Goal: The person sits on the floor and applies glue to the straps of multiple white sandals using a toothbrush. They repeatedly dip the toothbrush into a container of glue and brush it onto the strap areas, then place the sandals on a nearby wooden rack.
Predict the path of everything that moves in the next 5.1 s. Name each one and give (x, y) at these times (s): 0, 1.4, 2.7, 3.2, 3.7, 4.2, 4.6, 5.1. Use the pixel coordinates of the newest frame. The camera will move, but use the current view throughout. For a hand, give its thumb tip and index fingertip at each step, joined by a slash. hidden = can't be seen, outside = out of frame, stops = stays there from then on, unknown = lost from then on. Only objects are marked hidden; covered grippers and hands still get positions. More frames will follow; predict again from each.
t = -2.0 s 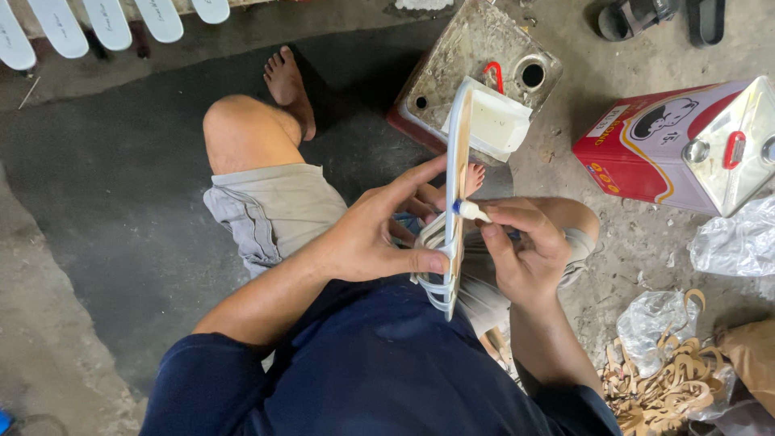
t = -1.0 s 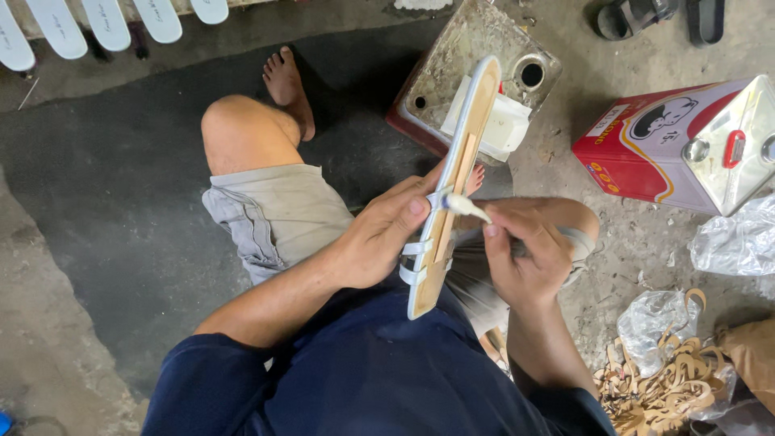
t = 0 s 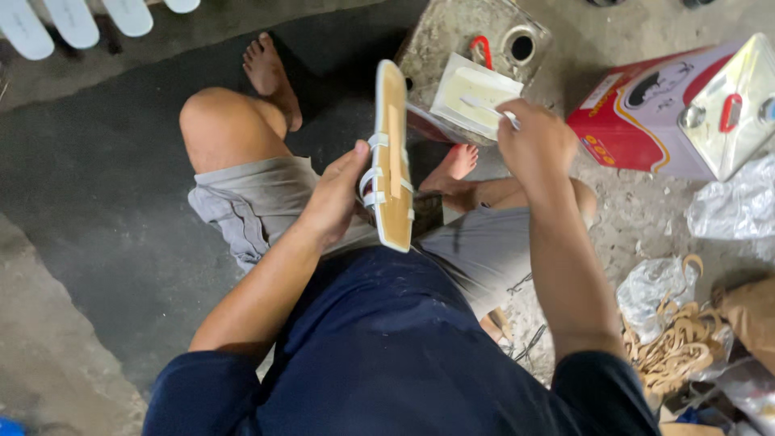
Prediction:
white and blue toothbrush: (504, 115) (474, 207) (514, 128) (518, 105) (494, 64) (656, 123) (657, 125) (653, 111)
white strappy sandal with tan underside: (391, 157) (433, 156) (407, 203) (403, 183) (452, 180) outside outside outside
left hand: (362, 145)/(391, 158) (412, 204)/(421, 167) (392, 144)/(440, 135) (412, 219)/(422, 188) (409, 155)/(445, 110) outside outside outside
right hand: (504, 120)/(502, 110) (475, 206)/(476, 194) (474, 172)/(469, 148) (458, 147)/(470, 116) (463, 129)/(472, 108) (622, 112)/(629, 121) (628, 115)/(633, 127) (625, 103)/(629, 115)

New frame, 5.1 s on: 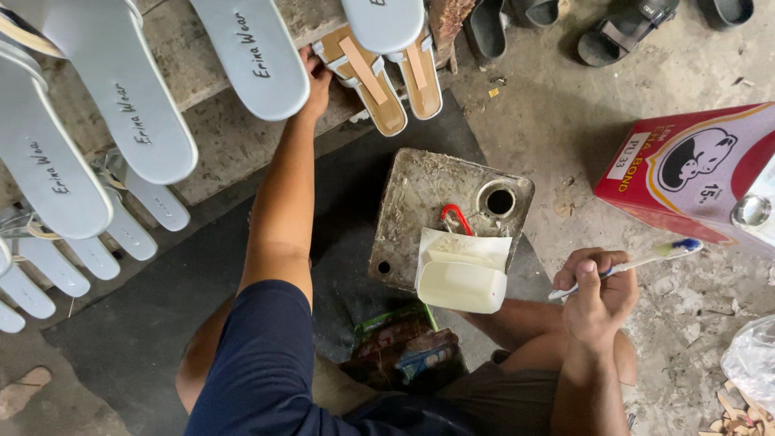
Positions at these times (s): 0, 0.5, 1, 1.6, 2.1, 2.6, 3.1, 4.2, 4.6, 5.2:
white and blue toothbrush: (624, 268) (626, 272) outside outside outside (431, 349) (460, 355) outside outside outside
white strappy sandal with tan underside: hidden hidden hidden (213, 300) outside outside outside outside outside outside
left hand: (336, 58)/(314, 30) (308, 96)/(293, 70) (181, 238)/(142, 209) (224, 331)/(184, 301) outside/(318, 415) (249, 433)/(293, 389) outside outside outside outside
right hand: (588, 261)/(598, 269) (588, 265)/(598, 270) outside/(647, 428) outside outside (435, 363)/(441, 349) (459, 362)/(463, 350) outside outside outside

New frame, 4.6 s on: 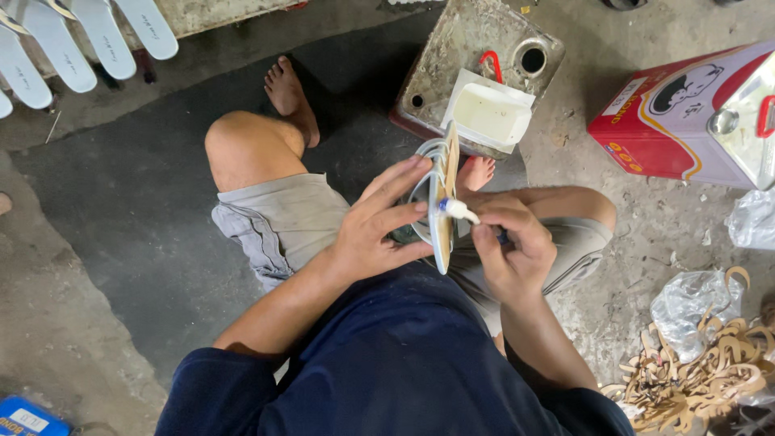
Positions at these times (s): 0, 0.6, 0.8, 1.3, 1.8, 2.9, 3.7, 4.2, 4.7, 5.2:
white and blue toothbrush: (486, 224) (485, 228) (489, 239) (496, 224) (498, 227) (490, 222) (494, 223) (511, 116) (480, 212) (480, 219)
white strappy sandal with tan underside: (443, 197) (448, 207) (445, 201) (456, 234) (454, 246) (435, 244) (409, 237) (408, 223) (440, 247) (437, 244)
left hand: (438, 248)/(424, 199) (442, 260)/(425, 184) (444, 257)/(423, 169) (438, 276)/(439, 173) (425, 252)/(443, 158) (411, 208)/(430, 141) (359, 196)/(403, 161) (375, 179)/(387, 146) (417, 212)/(423, 154) (412, 205)/(417, 152)
right hand: (476, 226)/(482, 216) (477, 225)/(485, 217) (475, 238)/(485, 229) (483, 221)/(491, 215) (491, 225)/(497, 218) (482, 220)/(487, 211) (488, 225)/(488, 215) (510, 116)/(511, 115) (472, 213)/(472, 202) (477, 220)/(479, 212)

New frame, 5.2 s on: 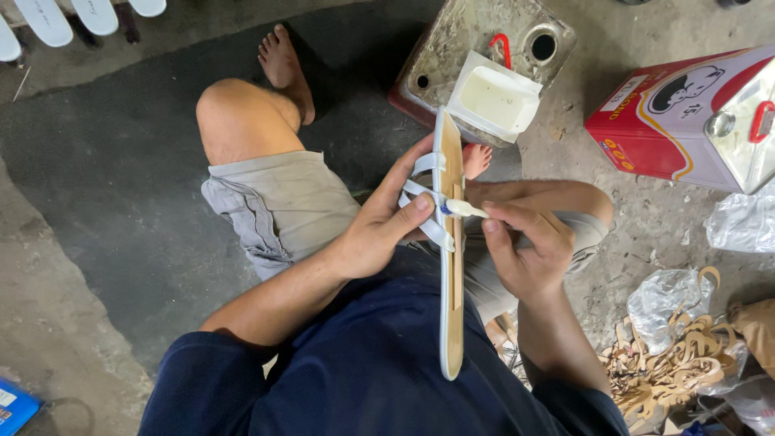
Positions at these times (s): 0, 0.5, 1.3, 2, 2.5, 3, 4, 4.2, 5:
white and blue toothbrush: (494, 217) (506, 229) (498, 237) (508, 248) (502, 262) (491, 263) (495, 217) (486, 212) (513, 279)
white strappy sandal with tan underside: (449, 240) (452, 253) (450, 227) (451, 227) (443, 220) (411, 192) (423, 169) (433, 177) (407, 135)
left hand: (428, 197)/(434, 141) (440, 264)/(448, 156) (438, 235)/(425, 122) (443, 238)/(431, 127) (427, 237)/(409, 128) (382, 184)/(378, 122) (406, 174)/(383, 106) (419, 190)/(396, 111) (387, 145)/(352, 80)
right hand: (490, 218)/(494, 209) (499, 225)/(507, 218) (486, 236)/(494, 230) (504, 244)/(507, 237) (494, 256)/(502, 248) (491, 256)/(498, 250) (487, 216)/(486, 202) (480, 211)/(482, 203) (473, 286)/(495, 253)

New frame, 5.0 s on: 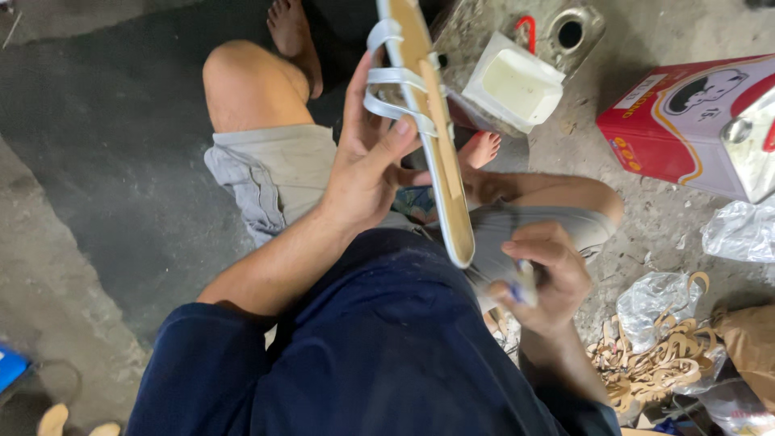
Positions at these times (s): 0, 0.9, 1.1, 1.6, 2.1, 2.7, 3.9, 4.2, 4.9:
white and blue toothbrush: (526, 274) (546, 110) (553, 109) (489, 215) (474, 225) (481, 236) (508, 209) (503, 218) (488, 221)
white strappy sandal with tan underside: (426, 119) (423, 134) (405, 138) (433, 160) (430, 151) (430, 151) (458, 186) (464, 182) (452, 173)
left hand: (406, 128)/(372, 58) (439, 193)/(402, 112) (433, 185)/(395, 113) (449, 181)/(419, 163) (438, 162)/(420, 152) (444, 176)/(423, 129) (441, 263)/(460, 133) (439, 237)/(464, 134) (411, 189)/(453, 140)
right hand: (484, 279)/(508, 246) (534, 111)/(531, 100) (535, 104)/(533, 96) (485, 219)/(485, 203) (469, 227)/(469, 215) (469, 234)/(474, 227) (498, 209)/(506, 200) (493, 218)/(499, 213) (484, 217)/(487, 213)

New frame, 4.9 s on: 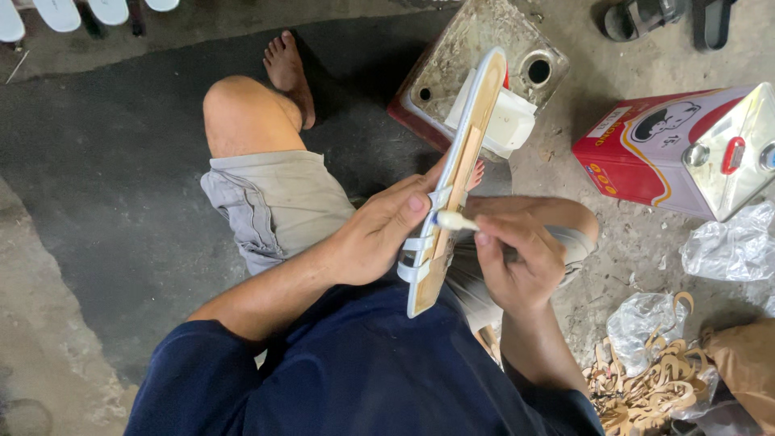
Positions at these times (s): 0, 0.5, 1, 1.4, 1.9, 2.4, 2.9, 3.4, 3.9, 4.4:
white and blue toothbrush: (487, 229) (481, 232) (519, 134) (523, 165) (485, 210) (492, 217) (492, 239) (514, 139) (490, 105) (625, 115)
white strappy sandal with tan underside: (455, 184) (454, 181) (414, 170) (410, 157) (459, 160) (458, 169) (452, 163) (428, 202) (478, 197) outside
left hand: (421, 199)/(454, 155) (424, 193)/(463, 154) (389, 164)/(408, 184) (383, 181)/(393, 174) (431, 214)/(439, 196) (433, 217)/(442, 200) (424, 207)/(433, 190) (460, 231)/(469, 189) (434, 180)/(480, 134) (372, 0)/outside
right hand: (483, 226)/(486, 221) (470, 232)/(475, 229) (518, 136)/(515, 129) (526, 167)/(527, 160) (482, 212)/(485, 203) (490, 216)/(493, 209) (481, 235)/(483, 229) (504, 181)/(480, 158) (486, 154)/(473, 132) (599, 116)/(589, 120)

